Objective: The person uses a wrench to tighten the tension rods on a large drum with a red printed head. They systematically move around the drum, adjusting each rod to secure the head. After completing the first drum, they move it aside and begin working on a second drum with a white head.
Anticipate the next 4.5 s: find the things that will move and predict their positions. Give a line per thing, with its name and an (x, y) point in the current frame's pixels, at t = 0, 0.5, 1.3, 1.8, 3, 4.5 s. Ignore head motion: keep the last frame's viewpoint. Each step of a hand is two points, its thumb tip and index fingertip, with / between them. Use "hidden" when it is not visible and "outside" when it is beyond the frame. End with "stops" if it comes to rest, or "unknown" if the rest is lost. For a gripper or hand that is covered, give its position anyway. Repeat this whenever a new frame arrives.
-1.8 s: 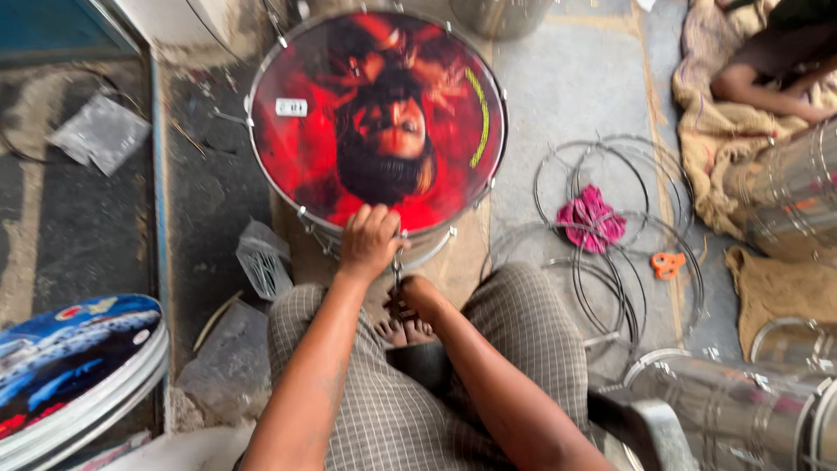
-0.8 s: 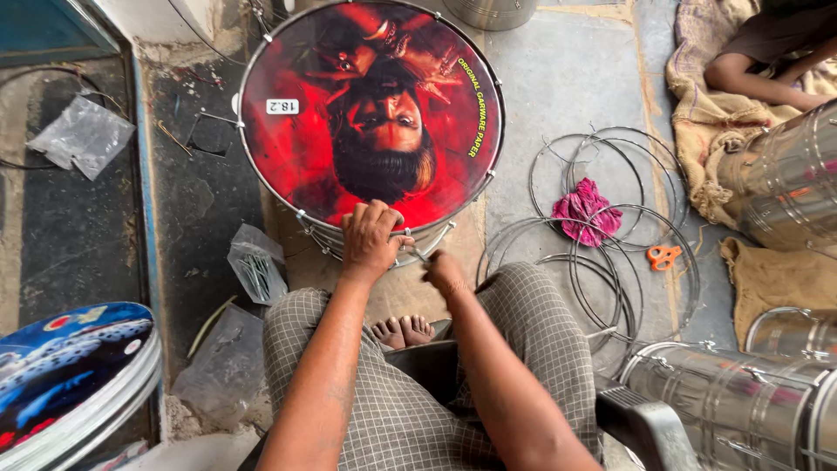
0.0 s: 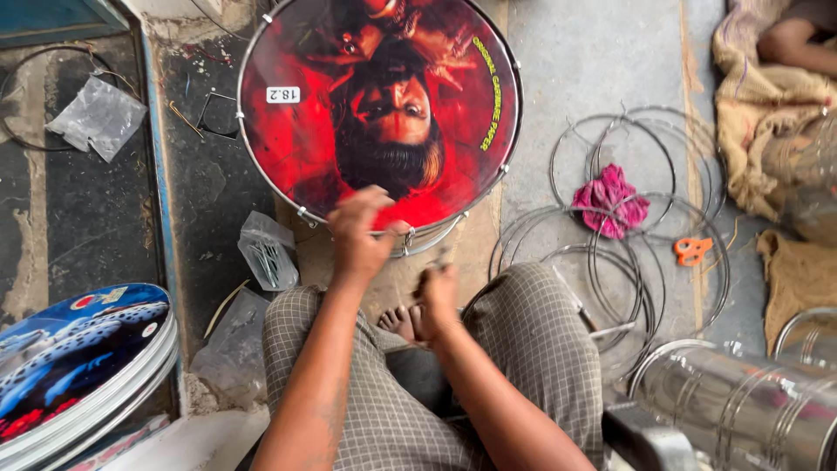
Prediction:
steel drum with red printed head: (379, 110) (391, 110) (385, 92) (388, 103) (384, 89) (377, 95)
small metal wrench: (441, 260) (533, 96) (522, 97) (536, 125) (401, 256) hidden
left hand: (410, 222)/(386, 197) (369, 241)/(311, 210) (382, 168)/(358, 138) (341, 203)/(290, 169) (401, 209)/(390, 200) (415, 222)/(394, 209)
right hand: (428, 267)/(429, 265) (527, 100)/(528, 118) (517, 103)/(520, 116) (522, 133)/(526, 133) (397, 266)/(395, 267) (373, 233)/(376, 223)

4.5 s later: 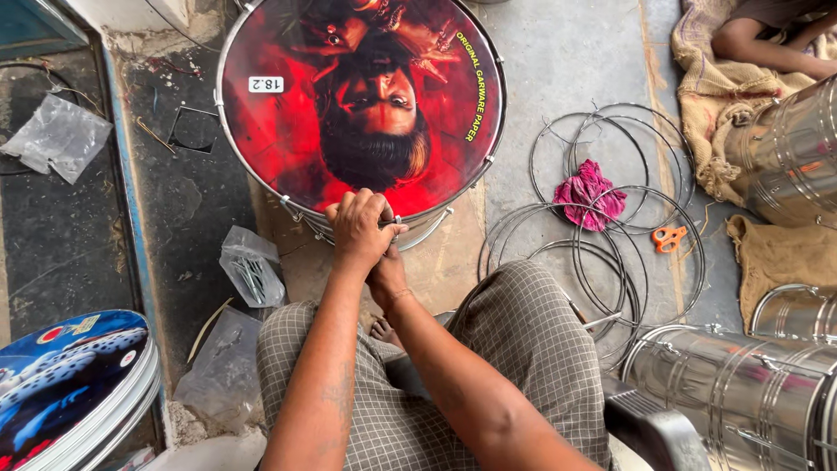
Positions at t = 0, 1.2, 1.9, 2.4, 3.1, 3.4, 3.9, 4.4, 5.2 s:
steel drum with red printed head: (360, 105) (361, 98) (358, 106) (367, 104) (385, 93) (377, 115) (371, 111) stops
small metal wrench: hidden hidden hidden (410, 240) (483, 176) (526, 138) (388, 274) hidden hidden
left hand: (408, 230)/(386, 219) (410, 225)/(389, 213) (409, 224)/(386, 214) (413, 226)/(392, 214) (264, 142)/(261, 157) (323, 211)/(324, 228) (409, 235)/(393, 221) stops
right hand: (364, 243)/(366, 232) (383, 248)/(384, 244) (372, 255)/(368, 245) (413, 243)/(417, 253) (474, 186)/(478, 197) (509, 139)/(524, 141) (384, 284)/(383, 283) (382, 252)/(375, 251) (369, 264)/(367, 258)

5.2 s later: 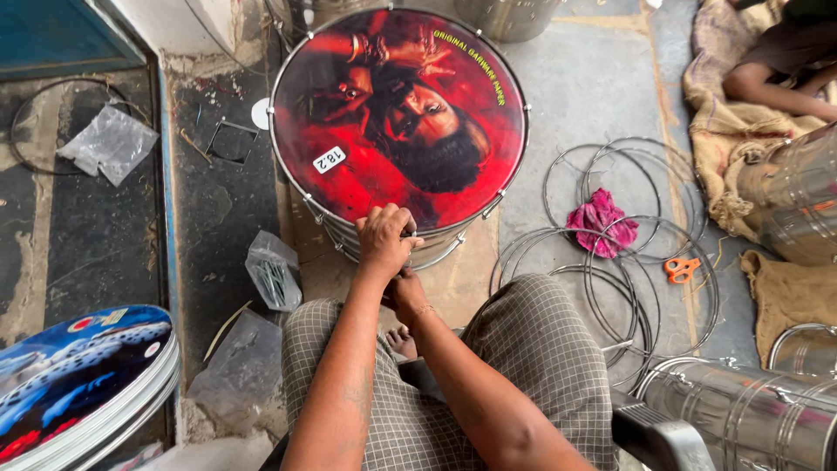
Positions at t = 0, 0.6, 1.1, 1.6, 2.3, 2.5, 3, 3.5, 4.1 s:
small metal wrench: hidden (420, 260) (397, 279) (420, 262) (497, 202) (525, 181) (422, 291) (426, 279) (429, 268)
left hand: (424, 243)/(409, 230) (425, 245)/(410, 232) (425, 241)/(411, 228) (426, 243)/(411, 230) (310, 174)/(303, 184) (347, 219)/(343, 232) (415, 256)/(381, 196) (412, 246)/(391, 232) (409, 250)/(388, 238)
right hand: (386, 273)/(384, 268) (425, 263)/(428, 271) (391, 286)/(390, 282) (427, 266)/(430, 275) (481, 223)/(484, 223) (509, 176)/(517, 185) (418, 291)/(416, 288) (374, 271)/(374, 266) (427, 285)/(432, 280)

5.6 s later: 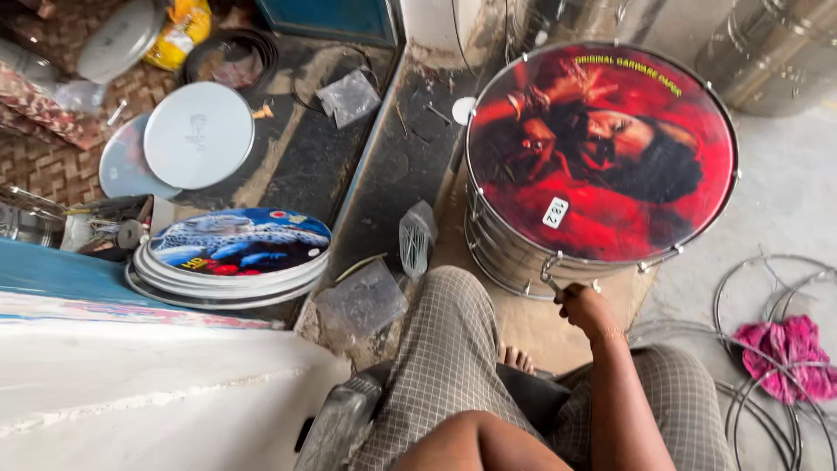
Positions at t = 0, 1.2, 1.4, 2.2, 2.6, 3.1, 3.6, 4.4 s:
steel drum with red printed head: (599, 160) (618, 132) (617, 132) (618, 139) (616, 136) stops
left hand: (591, 323)/(592, 308) (581, 259)/(571, 235) (580, 255)/(569, 234) (582, 263)/(570, 241) (583, 260)/(572, 239) stops
right hand: (570, 300)/(563, 303) (526, 261)/(519, 253) (553, 282)/(550, 287) (525, 264)/(523, 258) (564, 285)/(573, 298) (520, 267)/(521, 262) (567, 302)/(569, 302) (534, 286)/(531, 282)

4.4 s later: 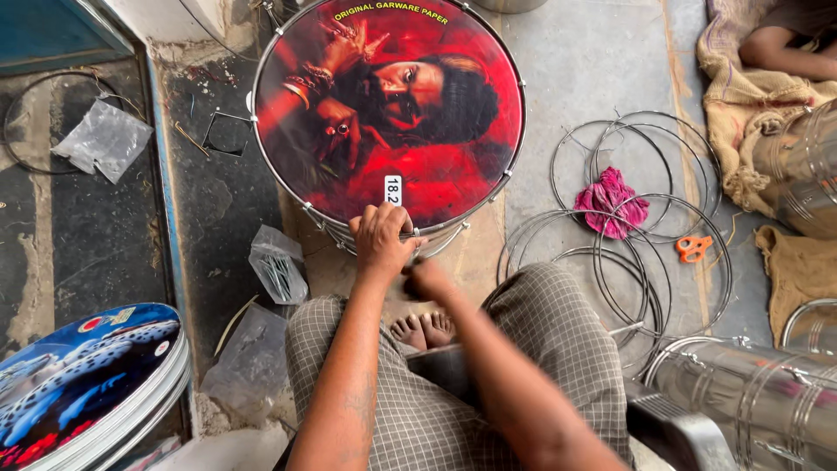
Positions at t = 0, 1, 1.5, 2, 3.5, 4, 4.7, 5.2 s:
small metal wrench: hidden hidden (429, 245) hidden (533, 148) (409, 272) (428, 253) (426, 249)
left hand: (425, 239)/(405, 226) (426, 240)/(407, 229) (426, 236)/(406, 223) (430, 242)/(410, 230) (371, 225)/(356, 229) (418, 243)/(405, 206) (422, 235)/(398, 222) (423, 237)/(399, 224)
right hand: (407, 270)/(404, 268) (383, 248)/(382, 243) (433, 252)/(446, 258) (396, 270)/(397, 262) (518, 154)/(519, 164) (409, 277)/(406, 278) (438, 269)/(431, 265) (385, 265)/(382, 259)

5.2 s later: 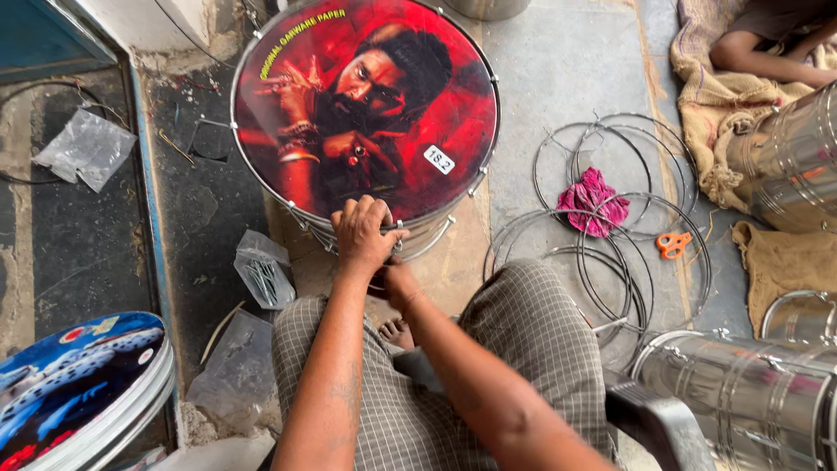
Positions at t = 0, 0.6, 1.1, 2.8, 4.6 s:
steel drum with red printed head: (365, 115) (363, 117) (366, 115) (361, 119) (412, 111)
left hand: (409, 234)/(385, 222) (409, 235)/(386, 223) (410, 233)/(388, 222) (390, 223)/(366, 204) (391, 213)/(361, 201)
right hand: (375, 265)/(372, 259) (431, 248)/(433, 240) (377, 261)/(381, 249) (393, 275)/(399, 270) (418, 267)/(421, 259)

